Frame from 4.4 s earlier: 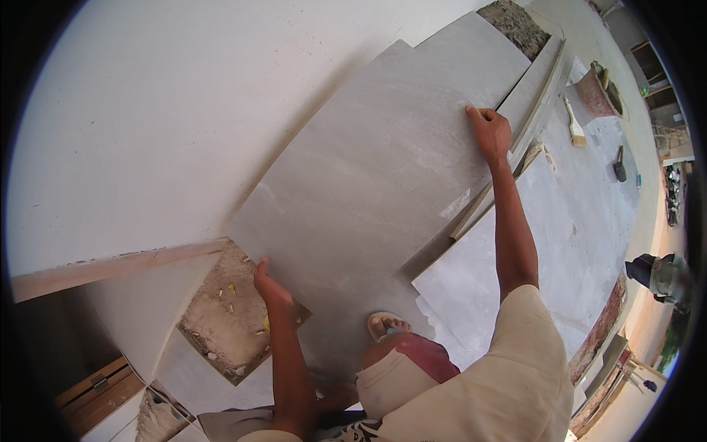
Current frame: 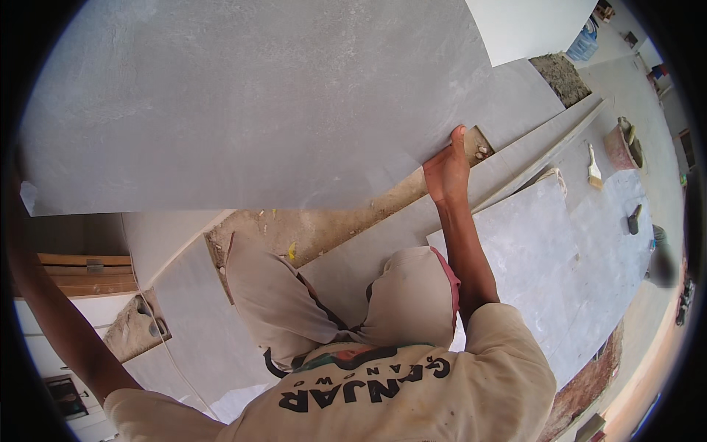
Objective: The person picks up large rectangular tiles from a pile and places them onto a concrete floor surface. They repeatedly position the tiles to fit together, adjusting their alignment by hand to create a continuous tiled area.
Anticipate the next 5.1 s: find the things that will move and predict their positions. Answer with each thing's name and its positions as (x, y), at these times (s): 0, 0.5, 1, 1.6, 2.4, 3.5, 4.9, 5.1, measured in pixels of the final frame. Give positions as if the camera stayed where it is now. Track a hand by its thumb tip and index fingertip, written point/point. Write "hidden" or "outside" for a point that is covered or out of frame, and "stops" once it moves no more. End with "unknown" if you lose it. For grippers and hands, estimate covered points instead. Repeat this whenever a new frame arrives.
large gray rectangular tile: (249, 88) (352, 128) (389, 160) (400, 167) (395, 163) (396, 167) (402, 161) (400, 162)
right hand: (464, 125)/(439, 112) (523, 93)/(517, 94) (487, 99)/(492, 110) (465, 112)/(471, 117) (453, 108)/(458, 111) (450, 113)/(457, 109) stops

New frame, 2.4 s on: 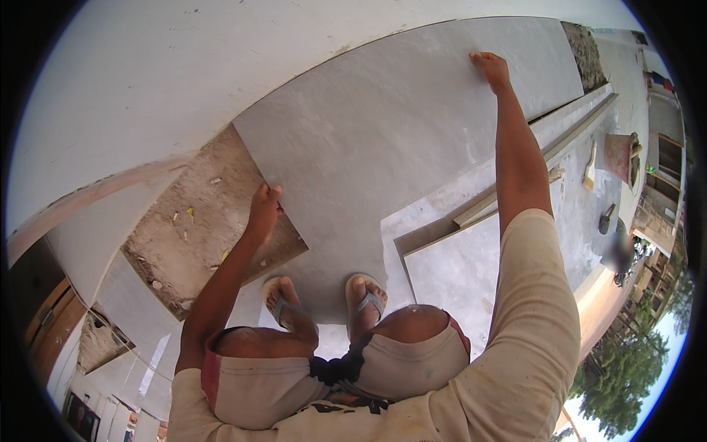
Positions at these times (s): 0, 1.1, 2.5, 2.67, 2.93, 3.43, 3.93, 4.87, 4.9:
left hand: (279, 187)/(283, 188) (282, 188)/(281, 179) (274, 179)/(269, 162) stops
right hand: (473, 55)/(477, 60) (463, 59)/(474, 55) (468, 61)/(470, 54) (467, 63)/(468, 56) (468, 70)/(473, 65) (472, 73)/(476, 74) (477, 73)/(479, 72) stops

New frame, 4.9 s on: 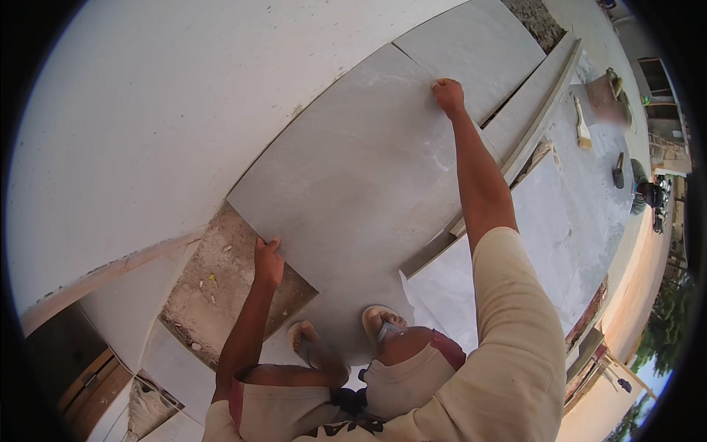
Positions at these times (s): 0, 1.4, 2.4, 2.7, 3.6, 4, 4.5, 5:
right hand: (434, 84)/(437, 83) (440, 79)/(442, 77) (440, 78)/(443, 75) (441, 78)/(443, 75) (434, 87)/(439, 78) (431, 102)/(441, 92) (398, 145)/(402, 130) (394, 164)/(397, 151)

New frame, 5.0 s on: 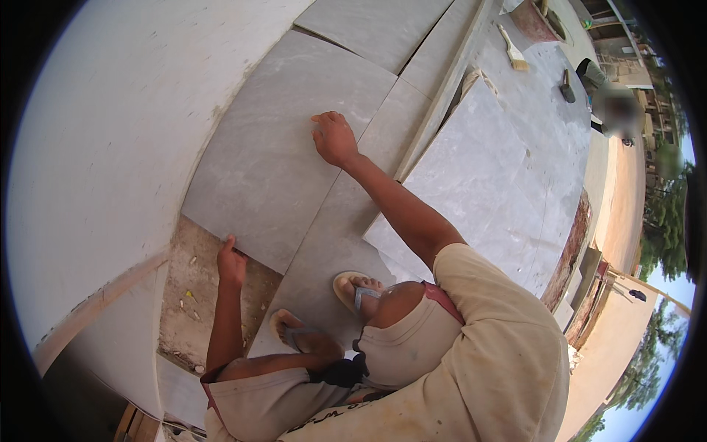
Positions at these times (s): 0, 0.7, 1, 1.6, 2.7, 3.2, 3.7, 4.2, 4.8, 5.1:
left hand: (231, 236)/(235, 230) (225, 233)/(223, 224) (227, 234)/(223, 225) (227, 236)/(223, 227) (224, 236)/(218, 224) (224, 237)/(219, 224) (226, 238)/(221, 227) (230, 237)/(230, 231) (218, 230)/(222, 226) (209, 224)/(215, 223)
right hand: (317, 132)/(316, 119) (350, 66)/(356, 54) (348, 64)/(361, 63) (349, 58)/(359, 62) (348, 58)/(356, 58) (348, 59)/(354, 56) (349, 63)/(353, 62) (354, 66)/(363, 58) (366, 74)/(373, 60) (363, 70)/(371, 57)

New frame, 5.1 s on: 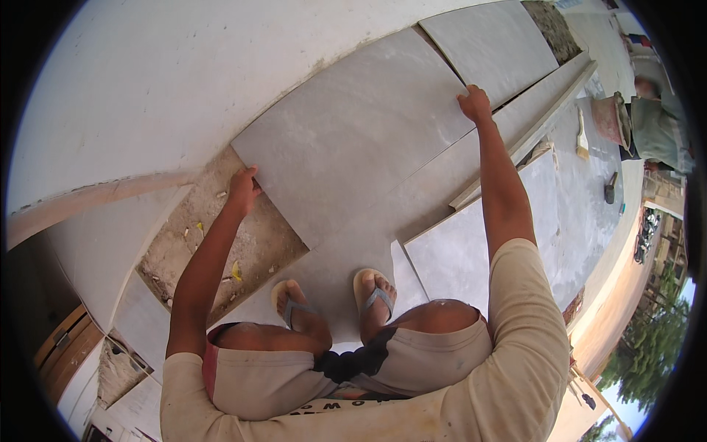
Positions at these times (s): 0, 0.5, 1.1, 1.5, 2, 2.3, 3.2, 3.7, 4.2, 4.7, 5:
large gray rectangular tile: (353, 133) (356, 136) (363, 140) (368, 137) (370, 134) (364, 131) (373, 121) (372, 119) (368, 120) (362, 130) (360, 130)
right hand: (459, 95)/(470, 86) (452, 88)/(459, 83) (457, 86)/(460, 81) (455, 84)/(460, 79) (458, 85)/(462, 80) (459, 84)/(463, 79) (456, 86)/(456, 75) stops

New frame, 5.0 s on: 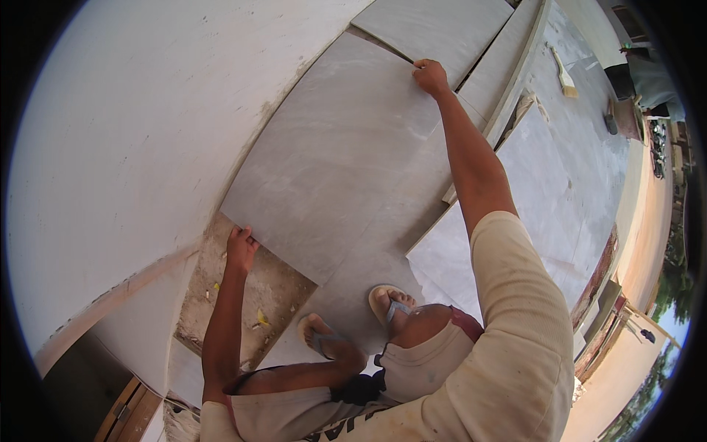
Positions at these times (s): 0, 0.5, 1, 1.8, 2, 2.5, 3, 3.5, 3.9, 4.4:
left hand: (249, 226)/(250, 219) (250, 223)/(253, 220) (257, 235)/(261, 233) (267, 241)/(274, 239) (268, 241)/(276, 239) (265, 232)/(272, 229) (269, 233)/(278, 231) (268, 236)/(277, 234) stops
right hand: (418, 73)/(415, 65) (421, 76)/(430, 65) (430, 120)/(436, 110) (422, 139)/(426, 131) (418, 142)/(423, 134) (414, 159)/(421, 153) (407, 163)/(413, 158) stops

